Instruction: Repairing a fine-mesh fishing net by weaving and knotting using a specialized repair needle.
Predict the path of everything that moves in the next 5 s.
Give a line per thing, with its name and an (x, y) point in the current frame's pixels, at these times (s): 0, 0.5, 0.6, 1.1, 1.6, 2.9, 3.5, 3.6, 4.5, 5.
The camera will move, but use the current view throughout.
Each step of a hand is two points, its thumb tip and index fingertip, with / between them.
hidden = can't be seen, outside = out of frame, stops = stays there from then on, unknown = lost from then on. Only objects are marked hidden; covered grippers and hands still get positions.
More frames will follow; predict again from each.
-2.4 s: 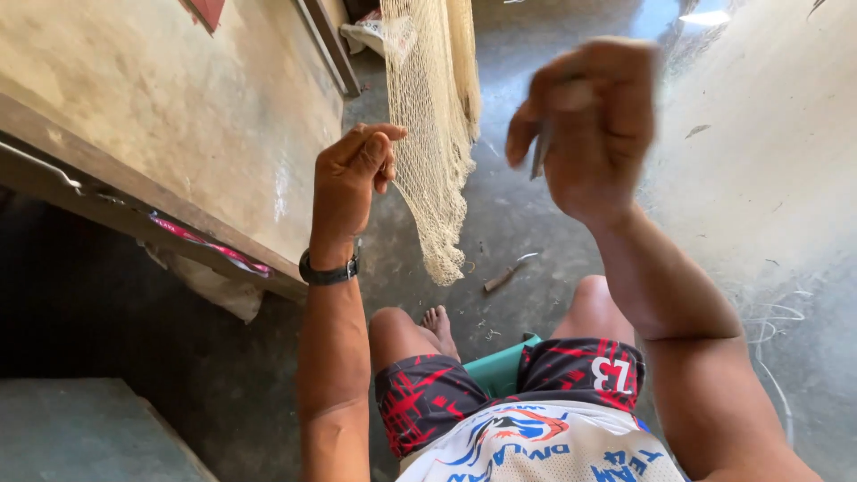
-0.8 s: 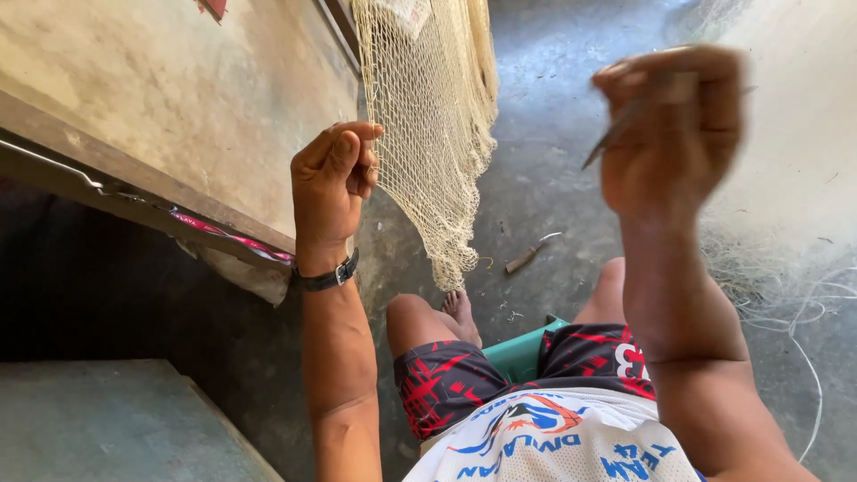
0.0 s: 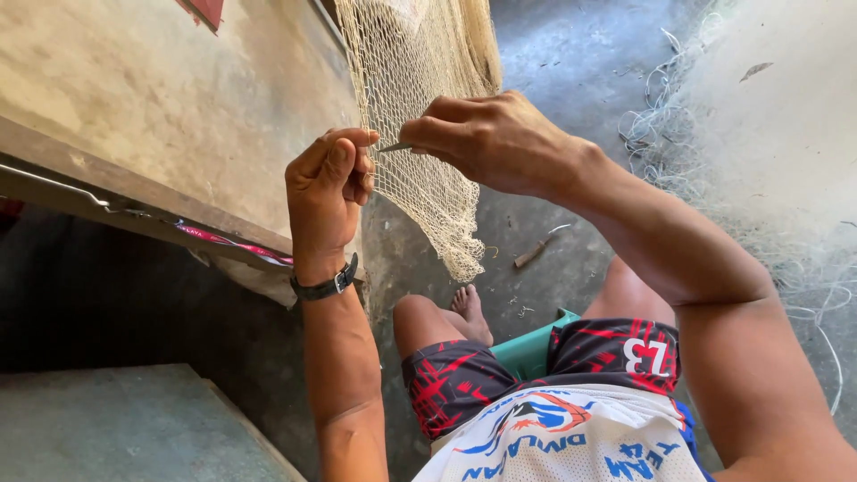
gray netting needle: (406, 145) (389, 151) (385, 156) (361, 163) (680, 84) hidden (621, 59) (383, 332) (361, 123) (339, 145)
beige fine-mesh fishing net: (426, 94) (423, 93) (425, 91) (422, 81) (418, 116) (403, 124) (408, 111) (408, 101) (386, 77) (384, 91)
left hand: (344, 140)/(368, 135) (347, 144)/(374, 139) (349, 146)/(376, 141) (353, 160)/(368, 153) (352, 147)/(373, 133) (362, 166)/(364, 152) (358, 162)/(361, 152) (352, 160)/(352, 149) (299, 151)/(304, 150) (298, 162)/(305, 165)
right hand: (416, 146)/(405, 144) (403, 151)/(381, 140) (395, 156)/(383, 140) (349, 168)/(334, 150) outside unknown

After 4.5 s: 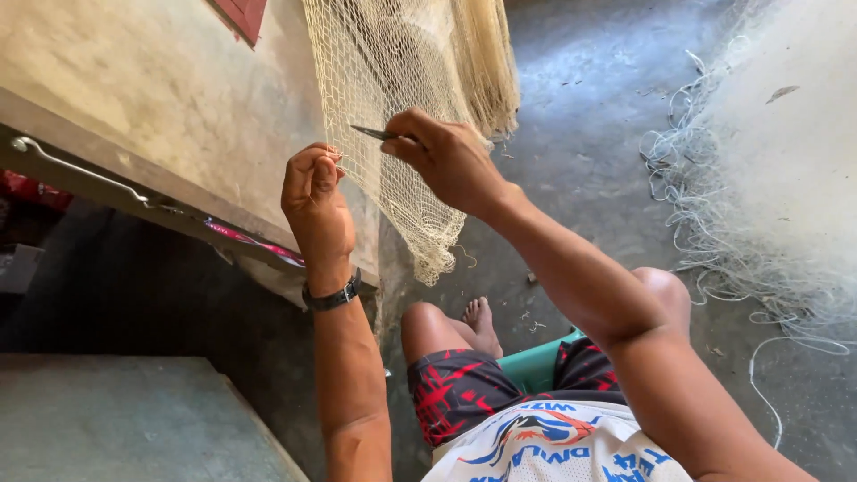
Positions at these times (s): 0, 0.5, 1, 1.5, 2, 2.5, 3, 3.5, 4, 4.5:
gray netting needle: (383, 135) (362, 155) (358, 155) (353, 127) (535, 81) (479, 305) (280, 432) (360, 169) (350, 165) (335, 165)
beige fine-mesh fishing net: (408, 94) (405, 107) (411, 109) (433, 106) (419, 132) (390, 145) (389, 131) (394, 125) (398, 123) (408, 117)
left hand: (324, 159)/(329, 158) (322, 170)/(329, 173) (326, 173)/(336, 176) (355, 171)/(361, 176) (341, 180)/(347, 182) (313, 182)/(316, 187) (313, 177)/(322, 180) (287, 179)/(318, 185) (294, 180)/(327, 188) (288, 176)/(333, 183)
right hand: (391, 148)/(387, 135) (367, 162)/(366, 156) (367, 164)/(365, 161) (360, 130)/(360, 110) (562, 40)/(539, 51) (473, 315)/(455, 324) (315, 429)/(274, 397) (382, 179)/(371, 167) (369, 167)/(350, 155) (358, 163)/(344, 154)

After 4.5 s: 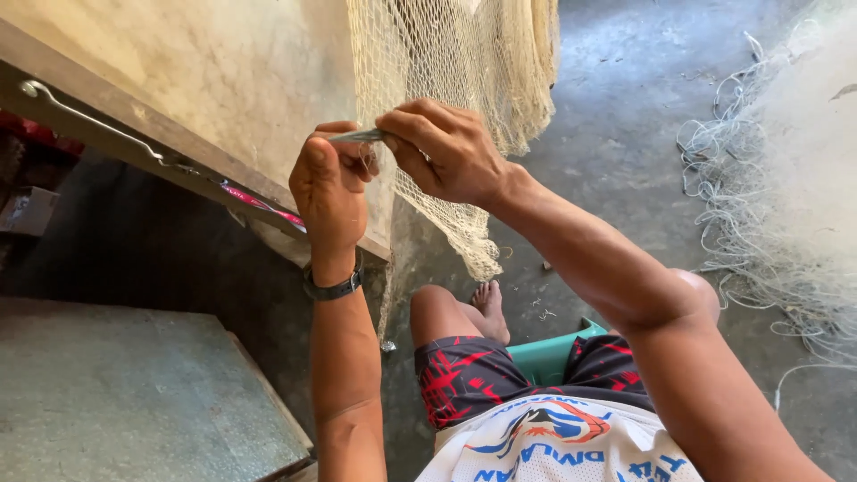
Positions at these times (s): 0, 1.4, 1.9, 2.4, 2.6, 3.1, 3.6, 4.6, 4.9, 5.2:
gray netting needle: (367, 135) (460, 119) (395, 132) (511, 143) (564, 114) (565, 160) (581, 169) (469, 302) (483, 294) (509, 275)
beige fine-mesh fishing net: (453, 86) (451, 95) (437, 95) (424, 113) (422, 115) (434, 115) (450, 113) (437, 106) (431, 103) (432, 97)
left hand: (316, 143)/(363, 155) (327, 151)/(365, 161) (302, 156)/(338, 163) (333, 167)/(322, 169) (328, 166)/(319, 166) (340, 160)/(330, 159) (381, 157)/(371, 148) (339, 173)/(339, 152) (350, 181)/(341, 153) (358, 175)/(352, 157)
right hand: (392, 134)/(377, 124) (472, 132)/(460, 113) (408, 138)/(394, 129) (475, 162)/(465, 161) (526, 135)/(516, 133) (573, 140)/(558, 145) (559, 172)/(546, 179) (429, 305)/(424, 319) (442, 297)/(433, 312) (473, 278)/(461, 290)

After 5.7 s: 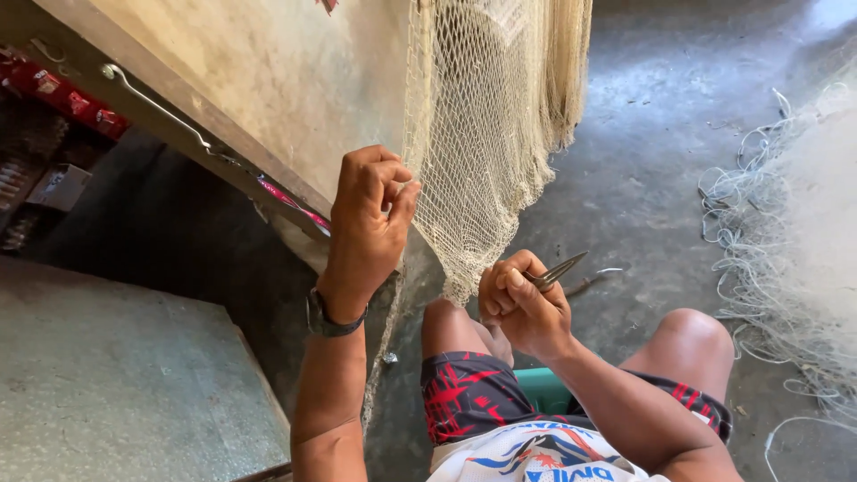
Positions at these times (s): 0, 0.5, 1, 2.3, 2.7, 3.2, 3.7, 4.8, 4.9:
gray netting needle: (546, 277) (522, 303) (508, 315) (452, 107) (443, 130) (436, 133) (419, 122) (415, 66) (426, 92)
beige fine-mesh fishing net: (485, 120) (500, 112) (503, 107) (514, 73) (510, 81) (507, 86) (518, 87) (489, 140) (480, 136)
left hand: (414, 182)/(407, 178) (428, 177)/(435, 160) (422, 177)/(430, 153) (382, 122)/(383, 124) (379, 123)/(381, 124) (381, 129)/(380, 133) (403, 128)/(401, 138) (410, 117)/(415, 121) (408, 121)/(415, 121)
right hand: (513, 277)/(502, 286) (489, 300)/(477, 311) (474, 313)/(470, 329) (474, 128)/(461, 108) (468, 142)/(449, 119) (457, 146)/(442, 122) (433, 135)/(420, 94) (463, 41)/(436, 44) (480, 55)/(437, 66)

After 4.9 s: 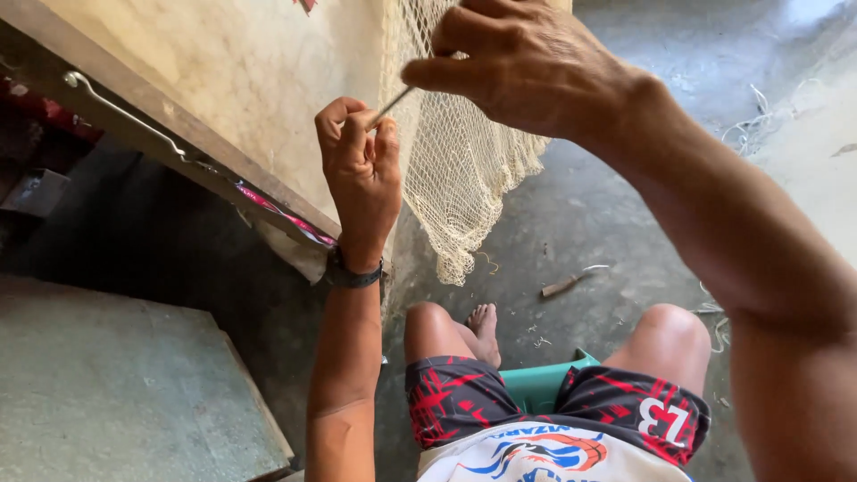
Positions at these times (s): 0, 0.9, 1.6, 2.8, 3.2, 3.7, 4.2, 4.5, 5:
gray netting needle: (399, 98) (437, 209) (549, 25) (426, 122) (428, 121) (429, 124) (429, 121) (427, 121) (436, 119)
beige fine-mesh fishing net: (458, 141) (469, 99) (468, 110) (492, 83) (489, 83) (494, 82) (493, 83) (493, 85) (529, 82)
left hand: (384, 126)/(391, 126) (390, 131)/(392, 135) (383, 125)/(383, 121) (370, 128)/(371, 118) (370, 133)/(374, 123) (382, 130)/(384, 120) (382, 130)/(383, 120) (384, 131)/(384, 123) (443, 133)/(445, 126)
right hand: (453, 58)/(409, 71) (433, 218)/(394, 188) (568, 30)/(539, 28) (448, 121)/(448, 125) (449, 119)/(443, 123) (451, 120)/(435, 118) (450, 121)/(437, 119) (448, 121)/(434, 118) (443, 140)/(449, 85)

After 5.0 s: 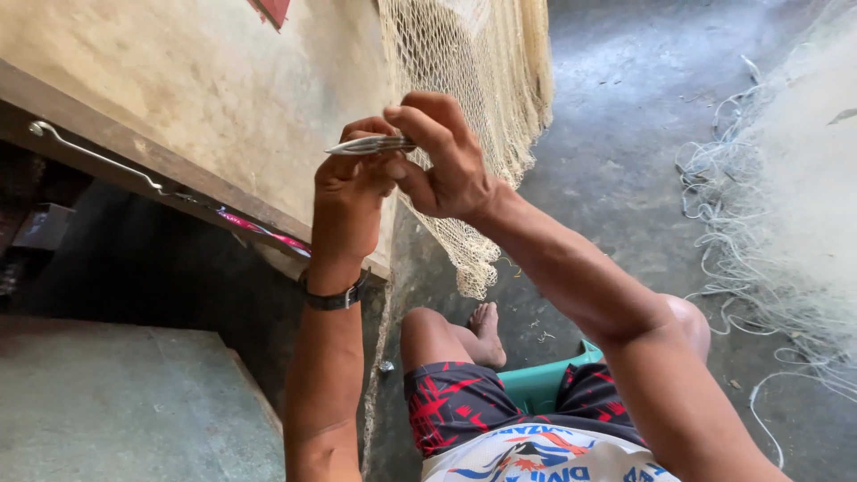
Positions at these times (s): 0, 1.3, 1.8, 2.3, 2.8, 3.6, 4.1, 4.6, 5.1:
gray netting needle: (382, 143) (446, 384) (429, 417) (405, 475) (419, 472) hidden hidden hidden outside
beige fine-mesh fishing net: (474, 96) (434, 125) (436, 132) (435, 131) (436, 131) (439, 141) (463, 132) (472, 127) (440, 140)
left hand: (394, 155)/(394, 148) (333, 149)/(332, 154) (337, 158)/(346, 169) (342, 138)/(348, 166) (332, 172)/(346, 169) (344, 183)/(358, 177) (405, 171)/(402, 150) (377, 168)/(375, 160) (348, 182)/(342, 169)
right hand: (392, 163)/(391, 108) (449, 385)/(444, 375) (433, 406)/(429, 406) (409, 447)/(415, 443) (423, 451)/(412, 441) outside outside outside outside/(405, 453)

